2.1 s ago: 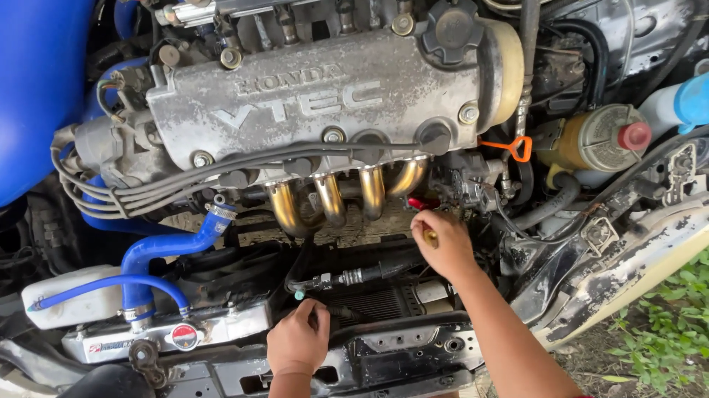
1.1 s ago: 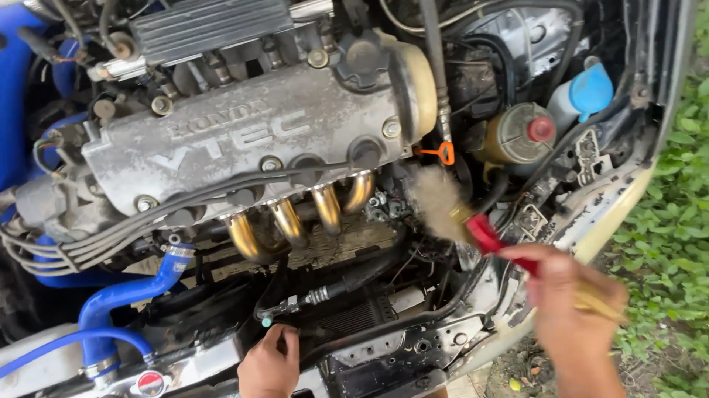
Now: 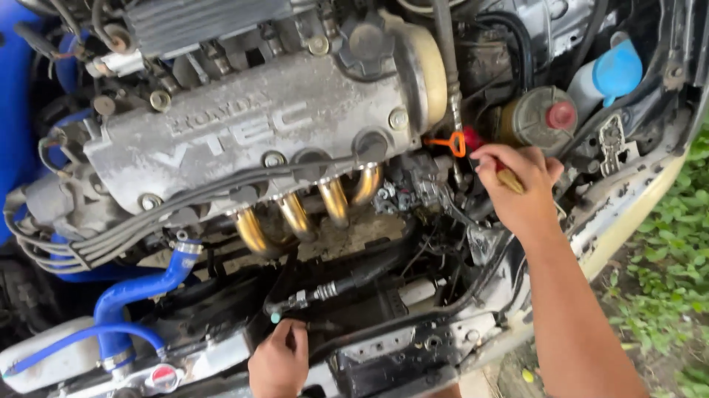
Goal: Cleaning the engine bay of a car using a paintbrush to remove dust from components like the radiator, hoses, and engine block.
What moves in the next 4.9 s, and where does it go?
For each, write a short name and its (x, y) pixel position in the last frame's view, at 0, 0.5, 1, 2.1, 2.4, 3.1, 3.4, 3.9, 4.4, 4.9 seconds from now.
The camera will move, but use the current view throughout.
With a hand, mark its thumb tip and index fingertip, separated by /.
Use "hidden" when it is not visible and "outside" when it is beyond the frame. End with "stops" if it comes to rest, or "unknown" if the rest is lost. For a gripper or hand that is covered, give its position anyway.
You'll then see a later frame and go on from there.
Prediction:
red-handled paintbrush: (474, 142) (481, 156) hidden (460, 141) (451, 133) (451, 137) (451, 138) (441, 133) (505, 167) (527, 214)
right hand: (483, 166)/(473, 162) (493, 176)/(502, 163) (473, 158)/(474, 146) (485, 169)/(480, 172) (473, 168)/(466, 158) (454, 179)/(448, 178) (472, 182)/(466, 161) (452, 182)/(449, 185) (540, 224)/(541, 206) (562, 288)/(560, 247)

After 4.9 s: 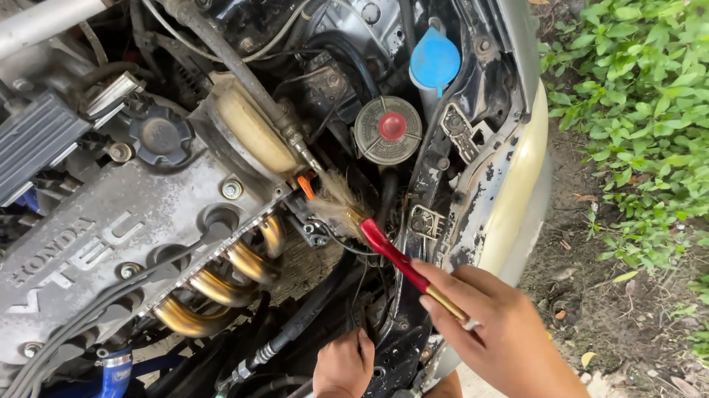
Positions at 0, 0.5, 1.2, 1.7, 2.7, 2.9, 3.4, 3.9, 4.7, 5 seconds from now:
red-handled paintbrush: (377, 238) (385, 207) (323, 163) (331, 173) (327, 154) (326, 151) (336, 175) (359, 174) (374, 251) (377, 357)
left hand: (363, 335)/(363, 348) (363, 334)/(364, 349) (367, 334)/(365, 349) (370, 335)/(369, 349) (369, 335)/(368, 347) (369, 335)/(368, 346) (371, 332)/(370, 344) (371, 321)/(367, 323) outside outside/(299, 397)
right hand: (429, 304)/(415, 263) (417, 248)/(411, 223) (338, 189)/(337, 168) (346, 181)/(346, 171) (364, 192)/(348, 180) (371, 204)/(356, 190) (363, 204)/(356, 198) (393, 200)/(396, 181) (439, 286)/(435, 254) outside/(414, 390)

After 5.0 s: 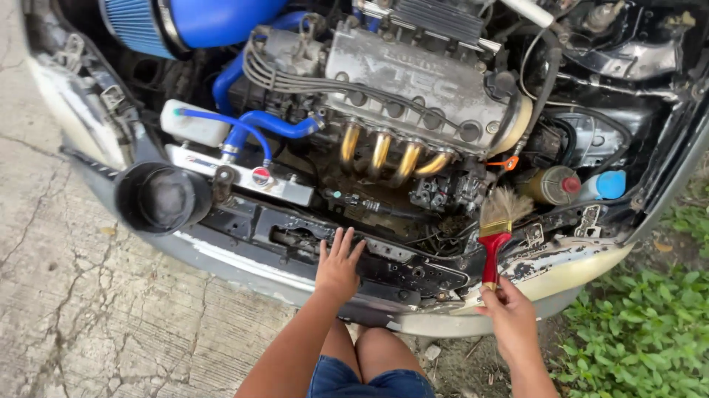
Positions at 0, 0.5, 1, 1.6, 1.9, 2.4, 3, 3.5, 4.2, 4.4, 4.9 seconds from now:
red-handled paintbrush: (494, 241) (409, 264) (422, 258) (365, 221) (472, 242) (412, 226) (387, 228) (526, 258) (602, 248) (635, 247) (607, 181)
left hand: (358, 274)/(362, 240) (340, 278)/(344, 248) (322, 254)/(325, 219) (325, 260)/(329, 219) (321, 263)/(327, 219) (320, 262)/(326, 220) (319, 261)/(323, 220) (313, 258)/(326, 218) (341, 264)/(336, 230) (361, 276)/(356, 244) (368, 289)/(359, 267)
right hand: (482, 289)/(483, 274) (419, 306)/(415, 301) (443, 295)/(437, 295) (385, 243)/(394, 241) (460, 260)/(466, 271) (428, 251)/(433, 250) (419, 262)/(421, 246) (568, 296)/(567, 288) (622, 265)/(628, 264) (683, 254)/(668, 262) (614, 182)/(621, 196)

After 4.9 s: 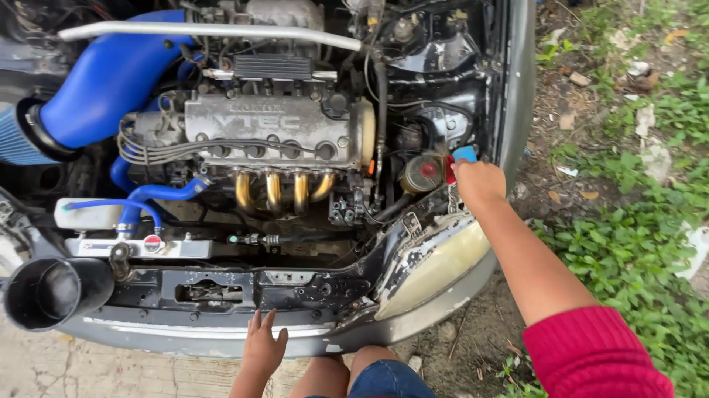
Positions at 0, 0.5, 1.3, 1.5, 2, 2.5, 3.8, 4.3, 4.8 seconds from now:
red-handled paintbrush: (450, 168) (440, 162) (447, 134) (445, 170) (443, 166) (449, 141) (447, 146) (446, 164) (446, 163)
left hand: (284, 330)/(274, 311) (277, 347)/(271, 333) (303, 322)/(292, 291) (311, 317)/(302, 280) stops
right hand: (455, 168)/(467, 178) (446, 169)/(448, 180) (452, 144)/(458, 156) (449, 170)/(462, 176) (448, 172)/(453, 185) (456, 136)/(464, 149) (448, 160)/(457, 161) (448, 169)/(452, 176) (445, 180)/(452, 184)

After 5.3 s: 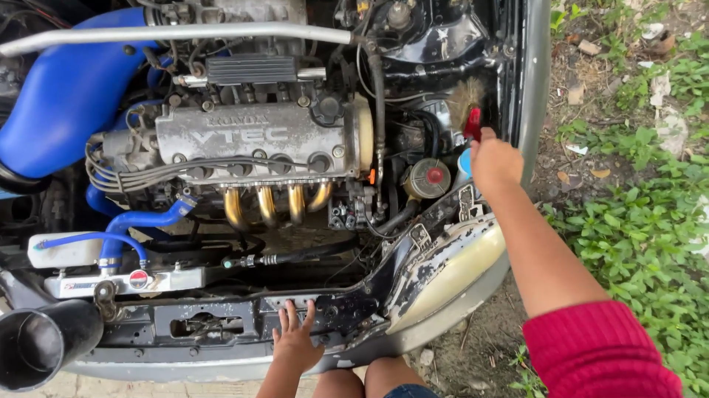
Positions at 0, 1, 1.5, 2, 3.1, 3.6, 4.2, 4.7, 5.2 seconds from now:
red-handled paintbrush: (473, 122) (399, 111) (439, 110) (461, 118) (468, 107) (443, 155) (481, 206) (463, 223) (380, 234)
left hand: (321, 347)/(311, 302) (324, 348)/(311, 301) (326, 349)/(310, 299) (321, 349)/(310, 298) (321, 345)/(308, 297) (322, 344)/(310, 298) (322, 342)/(309, 305) (307, 350)/(306, 351) (301, 353)/(297, 357)
right hand: (474, 144)/(480, 139) (424, 135)/(407, 117) (461, 142)/(458, 131) (499, 152)/(478, 121) (486, 148)/(477, 115) (450, 189)/(451, 174) (494, 234)/(492, 210) (485, 248)/(480, 226) (414, 263)/(409, 237)

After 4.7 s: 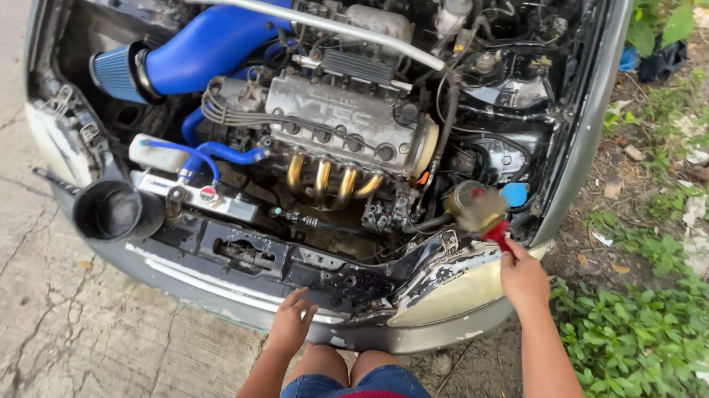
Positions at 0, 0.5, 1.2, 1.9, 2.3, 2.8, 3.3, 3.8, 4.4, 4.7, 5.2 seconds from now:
red-handled paintbrush: (495, 230) (423, 215) (377, 256) (325, 252) (395, 259) (446, 253) (395, 231) (411, 209) (445, 206) (434, 210) (420, 205)
left hand: (315, 307)/(312, 310) (309, 307)/(305, 309) (241, 228)/(292, 225) (242, 197)/(272, 190) (243, 222)/(265, 215) (272, 238)/(275, 237) (303, 288)/(296, 260) (298, 291)/(296, 262) stops
right hand: (509, 253)/(508, 239) (445, 246)/(445, 227) (385, 279)/(390, 268) (359, 272)/(359, 263) (388, 292)/(400, 279) (448, 278)/(451, 267) (405, 262)/(408, 248) (414, 233)/(416, 224) (443, 224)/(445, 229) (437, 225)/(440, 229) (429, 220)/(430, 223)

